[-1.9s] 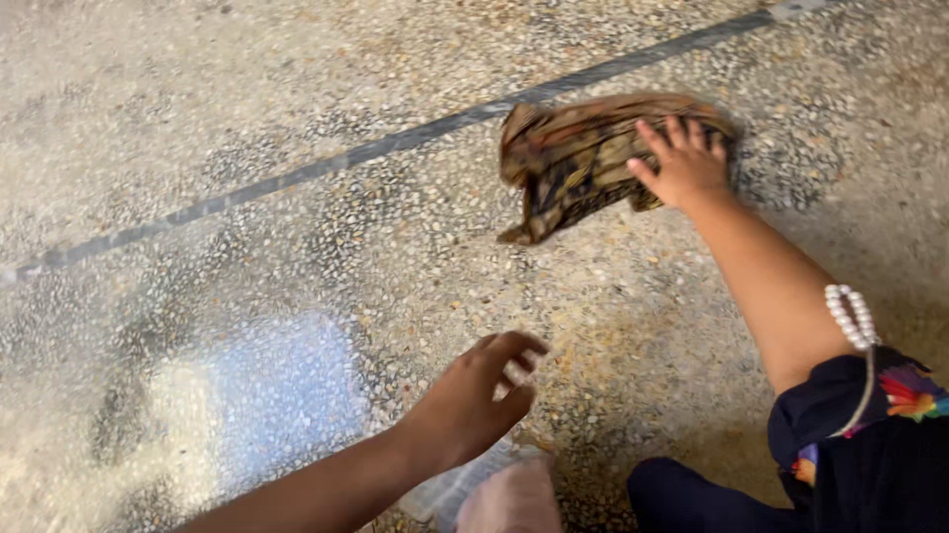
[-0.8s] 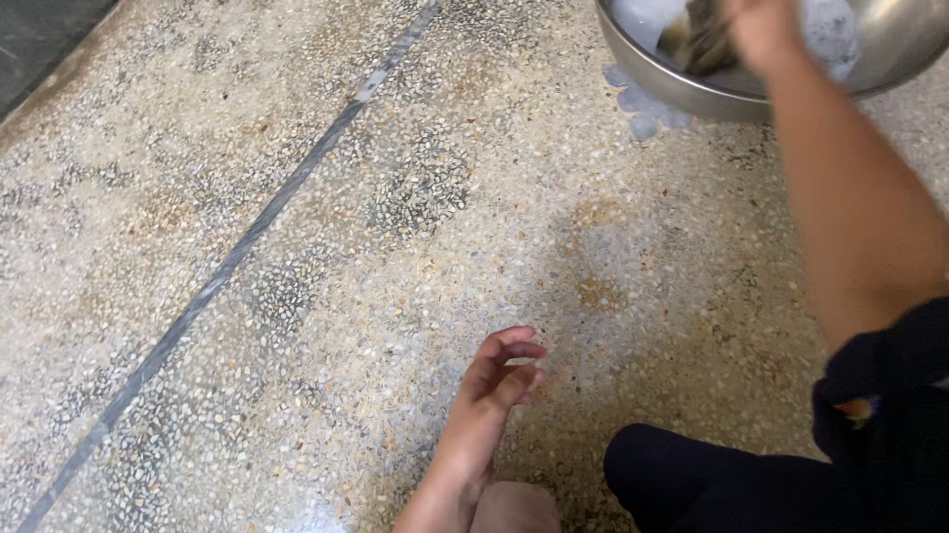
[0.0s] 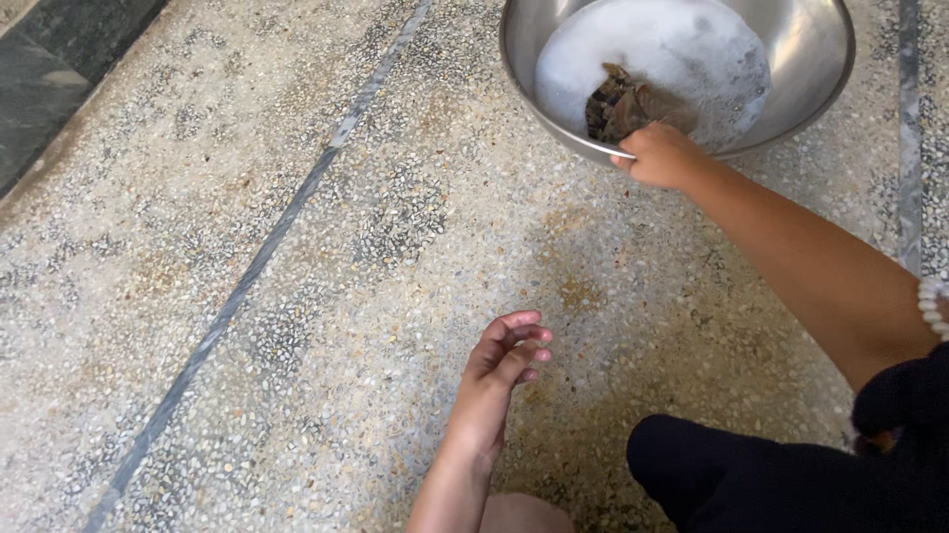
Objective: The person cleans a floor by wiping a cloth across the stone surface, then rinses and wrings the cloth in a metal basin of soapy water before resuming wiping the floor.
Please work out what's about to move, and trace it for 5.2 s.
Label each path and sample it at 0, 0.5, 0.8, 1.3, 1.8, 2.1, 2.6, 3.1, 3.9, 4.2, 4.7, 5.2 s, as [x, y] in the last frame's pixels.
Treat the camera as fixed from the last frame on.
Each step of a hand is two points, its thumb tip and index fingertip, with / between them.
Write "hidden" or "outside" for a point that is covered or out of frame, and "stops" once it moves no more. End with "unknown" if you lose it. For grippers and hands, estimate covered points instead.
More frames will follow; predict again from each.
brown patterned cloth: [630, 107] [630, 107] [630, 107] [551, 277] [543, 264] [559, 266] [586, 234] [604, 183] [579, 276] [585, 264] [616, 154] [551, 226]
round metal basin: [676, 52] [623, 154] [590, 234] [582, 242] stops
left hand: [532, 347]/[536, 318] [541, 333]/[551, 308] [549, 321]/[559, 296] [535, 338]/[527, 321] [537, 352]/[521, 338] [536, 350]/[521, 339] [539, 349]/[524, 344] [536, 349]/[521, 342] [536, 349]/[520, 345] [536, 337]/[514, 312] [527, 242]/[544, 233] [523, 238]/[557, 217]
right hand: [615, 160]/[628, 162] [584, 304]/[599, 295] [583, 409]/[594, 390] [587, 343]/[573, 330] [592, 298]/[569, 283] [591, 321]/[567, 313] [625, 264]/[612, 266] [607, 182]/[590, 188] [612, 334]/[571, 326] [604, 308]/[587, 303] [633, 129]/[600, 123] [549, 227]/[519, 225]

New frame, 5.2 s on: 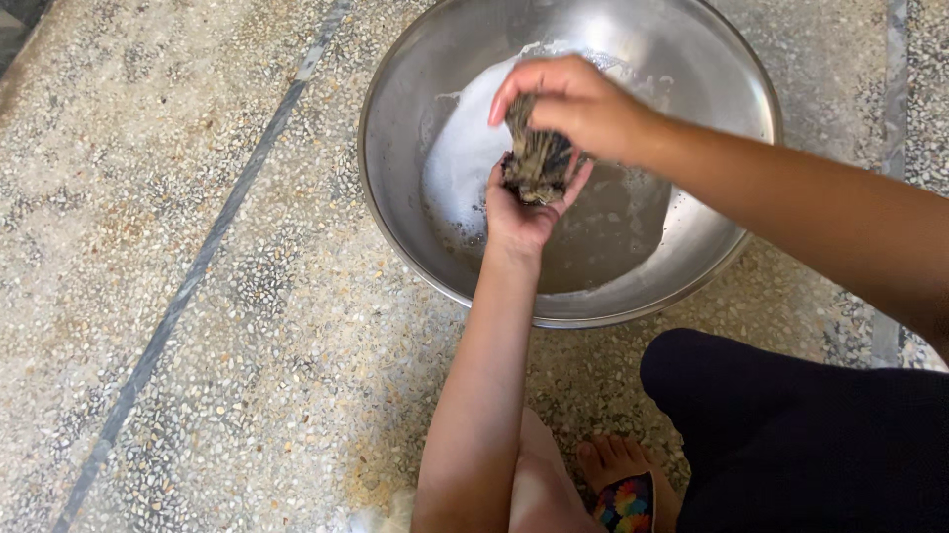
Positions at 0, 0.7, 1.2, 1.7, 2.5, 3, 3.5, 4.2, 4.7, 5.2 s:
brown patterned cloth: [537, 152] [529, 163] [551, 119] [574, 115] [573, 161] [553, 148] [441, 151] [113, 422] [160, 449] [188, 384]
left hand: [508, 158]/[542, 133] [467, 155]/[512, 128] [485, 153]/[513, 149] [529, 156]/[541, 154] [560, 176]/[557, 143] [511, 189]/[486, 160] [414, 252]/[395, 224] outside [124, 488]/[95, 522] outside
right hand: [534, 123]/[502, 123] [497, 159]/[502, 160] [524, 123]/[529, 128] [573, 75]/[557, 102] [554, 125]/[522, 110] [523, 147]/[541, 159] [448, 138]/[425, 127] [35, 464]/[85, 422] [183, 373]/[198, 369] [273, 208]/[283, 210]

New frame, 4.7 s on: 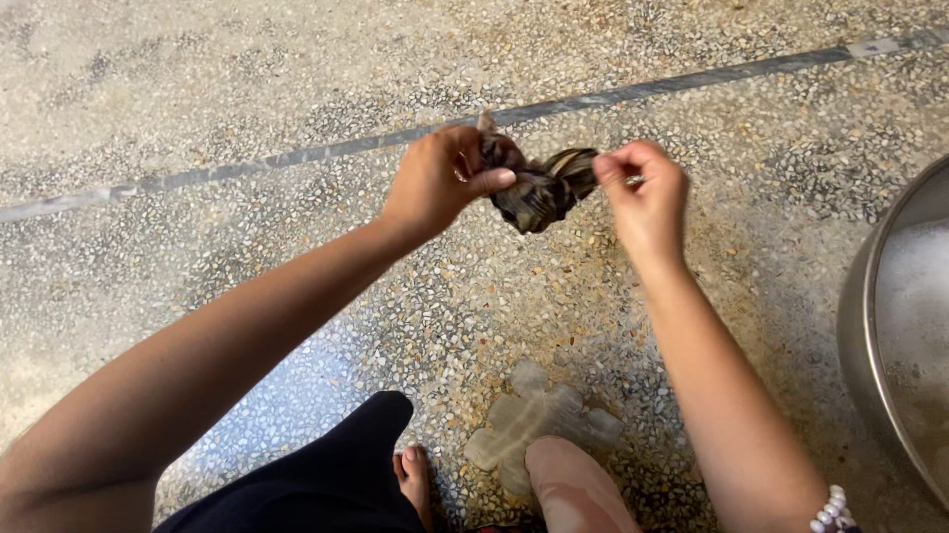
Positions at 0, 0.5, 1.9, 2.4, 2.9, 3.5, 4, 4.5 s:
brown patterned cloth: [534, 185] [546, 160] [510, 184] [526, 182] [512, 151] [520, 201] [542, 204] [255, 266]
left hand: [502, 181]/[466, 179] [380, 148]/[367, 162] [427, 143]/[432, 152] [385, 112]/[384, 86] [365, 209]/[368, 183] [383, 135]/[364, 100] [267, 152]/[265, 136] [182, 226]/[184, 215]
right hand: [600, 159]/[606, 167] [761, 124]/[764, 133] [592, 179]/[600, 170] [711, 112]/[712, 92] [679, 215]/[665, 191] [603, 178]/[636, 141] [517, 214]/[567, 199] [238, 315]/[226, 283]

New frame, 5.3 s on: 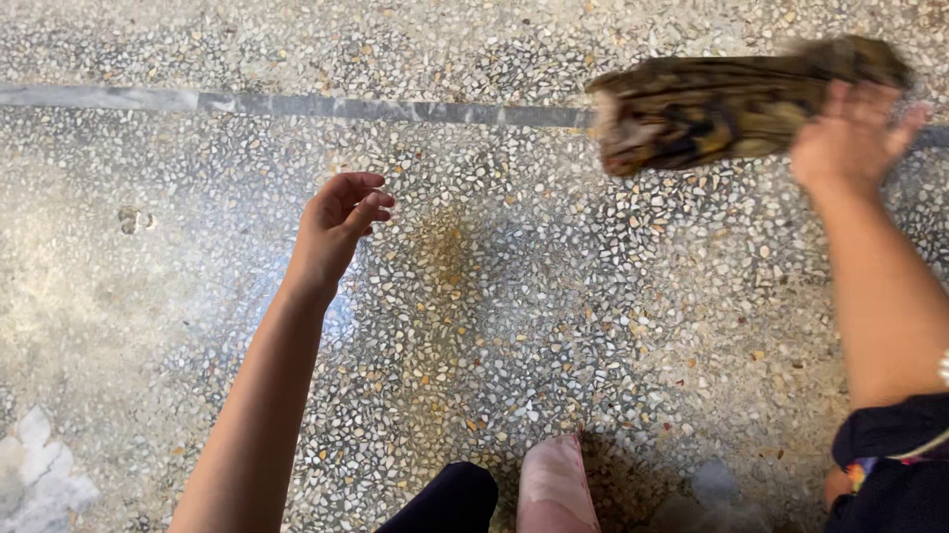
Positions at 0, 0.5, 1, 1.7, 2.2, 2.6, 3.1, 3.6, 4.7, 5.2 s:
brown patterned cloth: [741, 107] [517, 71] [316, 240] [722, 95] [586, 15] [498, 163] [843, 10] outside [569, 77] outside
left hand: [375, 199]/[378, 184] [319, 254]/[323, 238] [360, 251]/[356, 233] [457, 258]/[461, 239] [524, 306]/[511, 260] [730, 185]/[692, 110] outside [908, 46]/[918, 14] outside [530, 50]/outside
right hand: [818, 121]/[849, 80] [458, 138]/[472, 105] [348, 237]/[320, 224] [795, 161]/[796, 114] [525, 49]/outside [522, 187]/[487, 167] [883, 24]/outside outside [630, 64]/[593, 28] [947, 67]/outside

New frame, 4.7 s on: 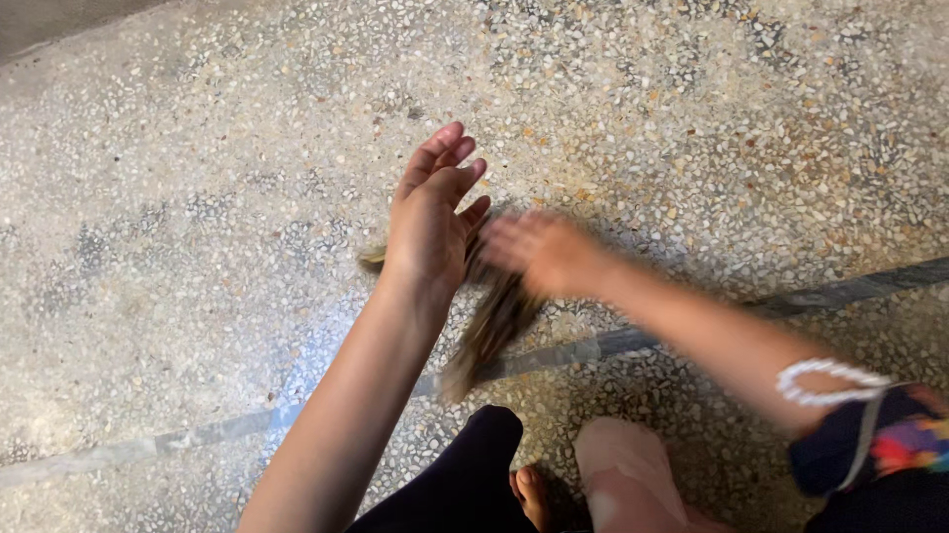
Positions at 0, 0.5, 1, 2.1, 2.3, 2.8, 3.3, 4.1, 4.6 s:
brown patterned cloth: [489, 296] [875, 165] [472, 89] outside outside [249, 112] outside [367, 264] [552, 127]
left hand: [465, 175]/[460, 134] [447, 269]/[434, 167] [446, 272]/[421, 183] [329, 276]/[288, 187] [328, 279]/[291, 189] [331, 270]/[279, 198] [332, 270]/[277, 228] [245, 304]/[205, 285] [203, 352]/[154, 340]
right hand: [543, 266]/[498, 246] [844, 163]/[948, 156] [449, 150]/[450, 93] outside [356, 27]/outside [330, 93]/[302, 76] [572, 36]/[594, 14] [431, 234]/[397, 209] [518, 210]/[543, 175]

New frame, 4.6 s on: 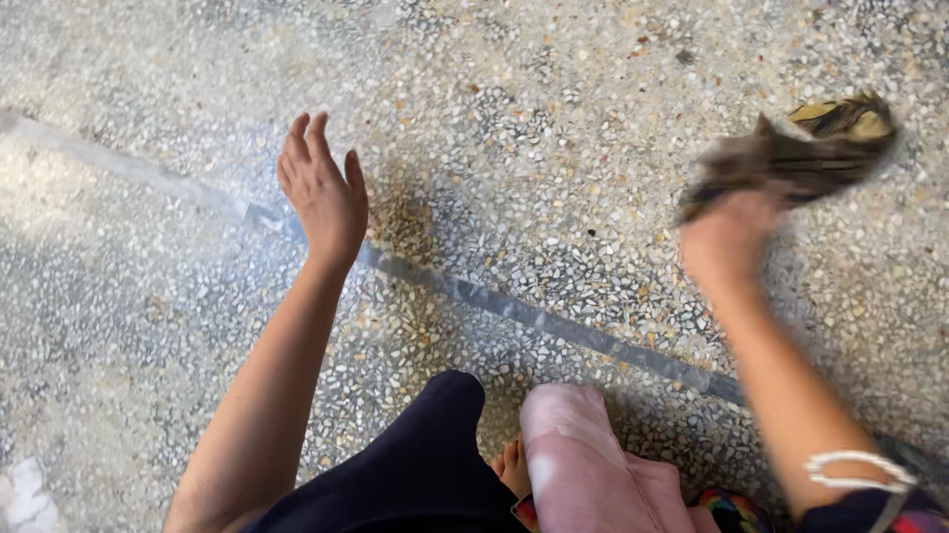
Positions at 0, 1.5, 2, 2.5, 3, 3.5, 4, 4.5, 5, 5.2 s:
brown patterned cloth: [793, 155] [448, 159] [160, 340] [305, 316] [246, 348] [180, 383] [186, 133] outside [300, 92] outside
left hand: [349, 154]/[321, 113] [57, 386]/[5, 395] [6, 526]/outside [52, 489]/outside [60, 504]/[9, 510] outside [286, 402]/[263, 374] [236, 162]/[186, 160] [255, 150]/[211, 145] [289, 116]/[248, 110]
right hand: [692, 211]/[739, 195] [394, 219]/[391, 158] [185, 434]/[136, 408] [360, 263]/[334, 246] unknown

